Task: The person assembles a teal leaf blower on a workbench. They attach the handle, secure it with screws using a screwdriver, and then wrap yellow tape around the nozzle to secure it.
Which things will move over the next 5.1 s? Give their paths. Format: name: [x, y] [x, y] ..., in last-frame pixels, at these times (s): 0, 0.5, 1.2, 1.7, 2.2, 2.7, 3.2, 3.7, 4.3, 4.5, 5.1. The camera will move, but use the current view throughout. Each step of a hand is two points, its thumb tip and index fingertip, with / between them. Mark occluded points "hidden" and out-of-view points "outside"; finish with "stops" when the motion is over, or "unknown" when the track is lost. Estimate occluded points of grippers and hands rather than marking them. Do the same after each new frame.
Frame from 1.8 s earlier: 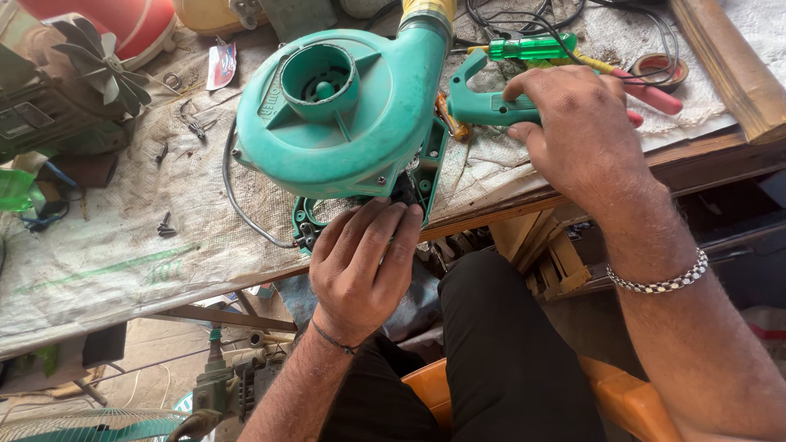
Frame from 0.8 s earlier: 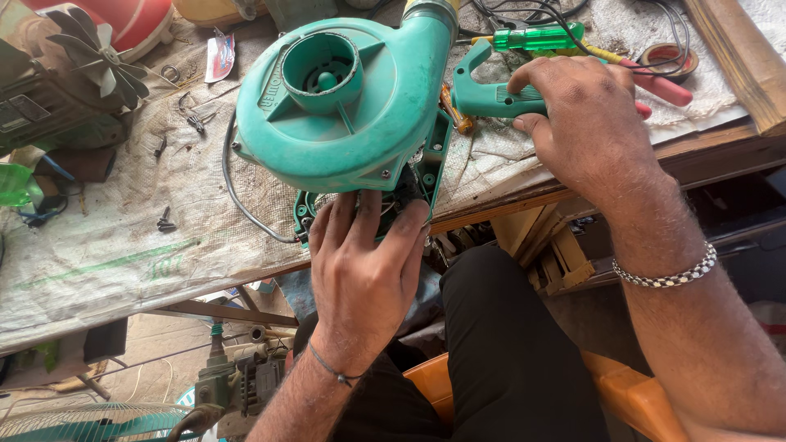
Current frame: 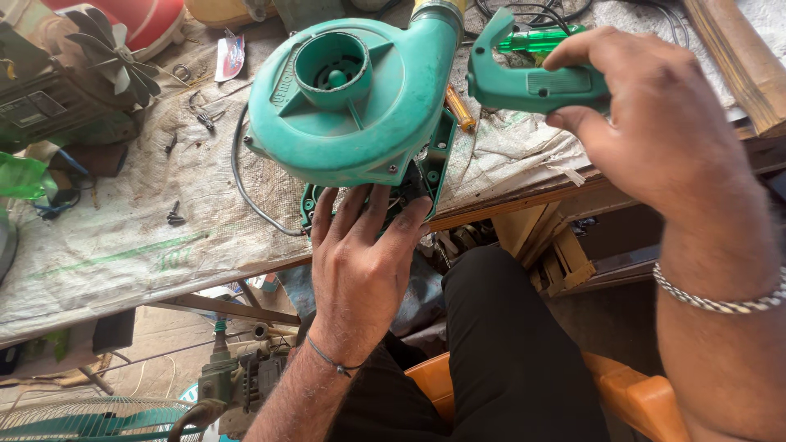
teal handle cover: [540, 88] [556, 199] [413, 250] [380, 205] [382, 205] [381, 209] stops
left hand: [413, 226]/[423, 199] [418, 225]/[423, 198] [398, 294]/[344, 237] [357, 239]/[308, 190] [360, 238]/[314, 192] [368, 241]/[316, 194] [368, 231]/[317, 191] [419, 220]/[421, 166] [419, 218]/[417, 174] [409, 212]/[392, 176] [403, 198]/[399, 174]
right hand: [551, 118]/[566, 66] [589, 220]/[559, 164] [465, 278]/[446, 165] [442, 226]/[451, 137] [435, 225]/[440, 153] [436, 230]/[441, 155] [435, 224]/[438, 160] [437, 225]/[439, 155] [437, 228]/[440, 166] [439, 227]/[441, 163] [440, 231]/[427, 177]

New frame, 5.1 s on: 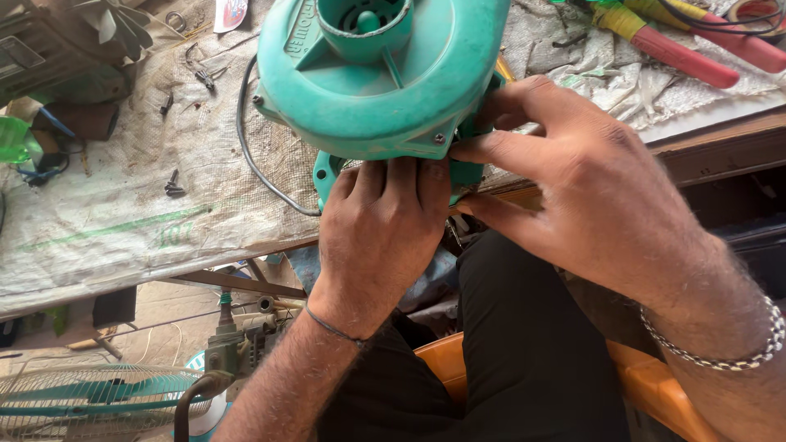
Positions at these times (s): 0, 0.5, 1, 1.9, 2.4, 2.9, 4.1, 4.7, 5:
teal leaf blower: [376, 65] [378, 65] [380, 76] [391, 78] [391, 80] [375, 74] [375, 75] [400, 65] [415, 53]
teal handle cover: [399, 187] [405, 187] [417, 195] [444, 191] [452, 188] [444, 181] [459, 177] [475, 166] [485, 156]
left hand: [427, 173]/[423, 145] [400, 201]/[377, 160] [387, 186]/[391, 156] [407, 185]/[407, 179] [409, 186]/[408, 183] [409, 181]/[406, 159] [418, 178]/[428, 147] [432, 160]/[448, 145] [445, 150]/[457, 138]
right hand: [469, 212]/[458, 151] [466, 210]/[457, 167] [472, 213]/[468, 172] [477, 208]/[494, 162] [470, 201]/[488, 150] [455, 205]/[477, 107] [546, 93]/[564, 57] [588, 10]/outside outside

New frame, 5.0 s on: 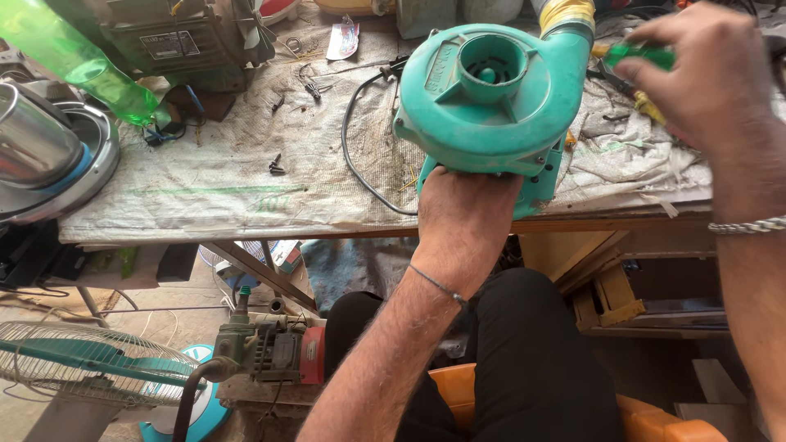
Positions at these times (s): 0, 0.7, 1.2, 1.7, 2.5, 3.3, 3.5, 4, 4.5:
teal leaf blower: [489, 103] [475, 88] [476, 91] [482, 93] [484, 95] [462, 90] [480, 83] [473, 83] [469, 83]
teal handle cover: [526, 196] [518, 185] [518, 184] [528, 187] [524, 188] [508, 182] [517, 175] [509, 174] [507, 173]
green-handled screwdriver: [632, 55] [564, 197] [566, 201] [611, 210] [277, 156] [542, 70] [679, 142] [580, 160] [571, 134]
small black screw: [276, 160] [276, 160] [276, 160] [276, 160] hidden hidden [585, 138] [535, 149] hidden
left hand: [492, 186]/[504, 177] [482, 182]/[488, 171] [481, 185]/[484, 168] [493, 172]/[528, 135] [503, 188]/[506, 160] [487, 171]/[505, 148] [486, 166]/[509, 140] [480, 168]/[503, 143] [479, 169]/[503, 137]
right hand: [620, 71]/[638, 56] [557, 151]/[549, 160] [561, 158]/[545, 165] [602, 142]/[616, 129] [252, 175]/[257, 172] [458, 81]/[454, 43] [595, 135]/[606, 123] [537, 154]/[543, 142] [526, 153]/[544, 132]

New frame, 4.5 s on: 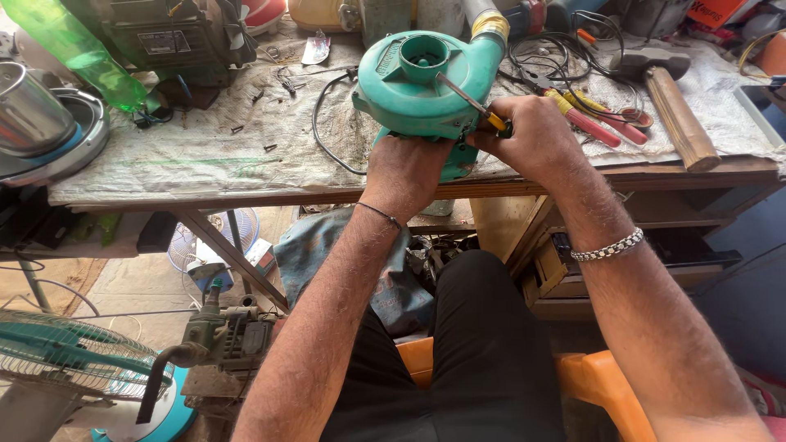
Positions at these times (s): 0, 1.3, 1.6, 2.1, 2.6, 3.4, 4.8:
green-handled screwdriver: [502, 126] [573, 68] [572, 52] [540, 108] [538, 113] [570, 124] [570, 124]
orange-handled screwdriver: [494, 124] [494, 124] [494, 124] [494, 124] [494, 124] [552, 65] [496, 76]
right hand: [469, 143]/[483, 126] [560, 68]/[622, 9] [571, 49]/[621, 4] [527, 107]/[545, 97] [535, 116]/[535, 99] [562, 45]/[590, 18] [471, 89]/[475, 30]

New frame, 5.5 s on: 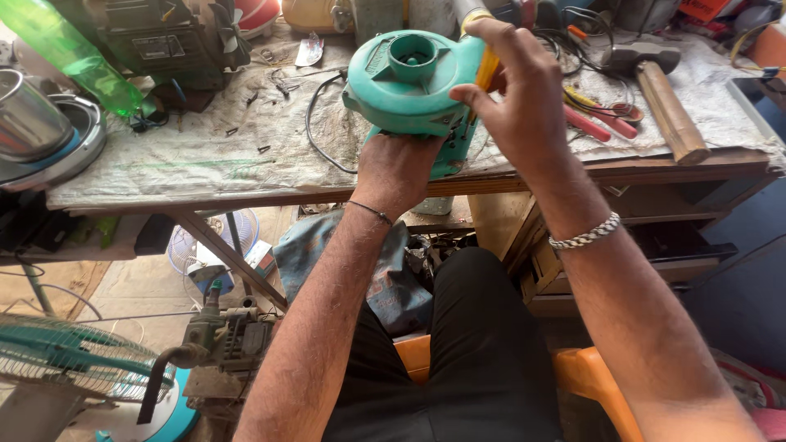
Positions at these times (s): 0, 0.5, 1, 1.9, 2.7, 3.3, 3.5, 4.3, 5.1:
right hand: [448, 84]/[468, 22] [464, 81]/[465, 26] [440, 95]/[461, 29] [457, 93]/[451, 35] [455, 96]/[455, 36] [461, 89]/[456, 38] [451, 86]/[475, 30] [451, 89]/[465, 35] [468, 84]/[484, 29]

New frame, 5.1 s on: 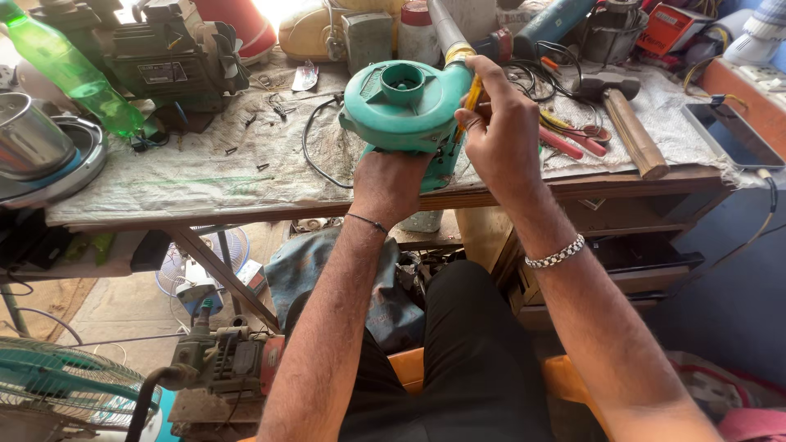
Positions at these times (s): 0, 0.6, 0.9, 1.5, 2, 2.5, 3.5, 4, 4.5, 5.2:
teal handle cover: [436, 173] [439, 173] [438, 172] [435, 174] [435, 173] [414, 180] stops
orange-handled screwdriver: [470, 101] [468, 105] [473, 102] [480, 102] [459, 105] [537, 73] [551, 139] [543, 154] [536, 168] [383, 114]
small black screw: [262, 167] [262, 167] [262, 167] [262, 167] [262, 167] [297, 169] [373, 172] stops
left hand: [407, 185]/[434, 148] [411, 181]/[434, 149] [413, 182]/[433, 150] [410, 182]/[433, 150] [412, 180]/[430, 156] [276, 155]/[273, 142] [372, 189]/[373, 177] [377, 191]/[379, 174] [374, 187]/[381, 169] [383, 189]/[384, 176]
right hand: [454, 107]/[466, 59] [463, 116]/[459, 66] [456, 114]/[466, 59] [460, 110]/[471, 60] [447, 112]/[446, 64] [525, 89]/[547, 42] [566, 129]/[564, 129] unknown

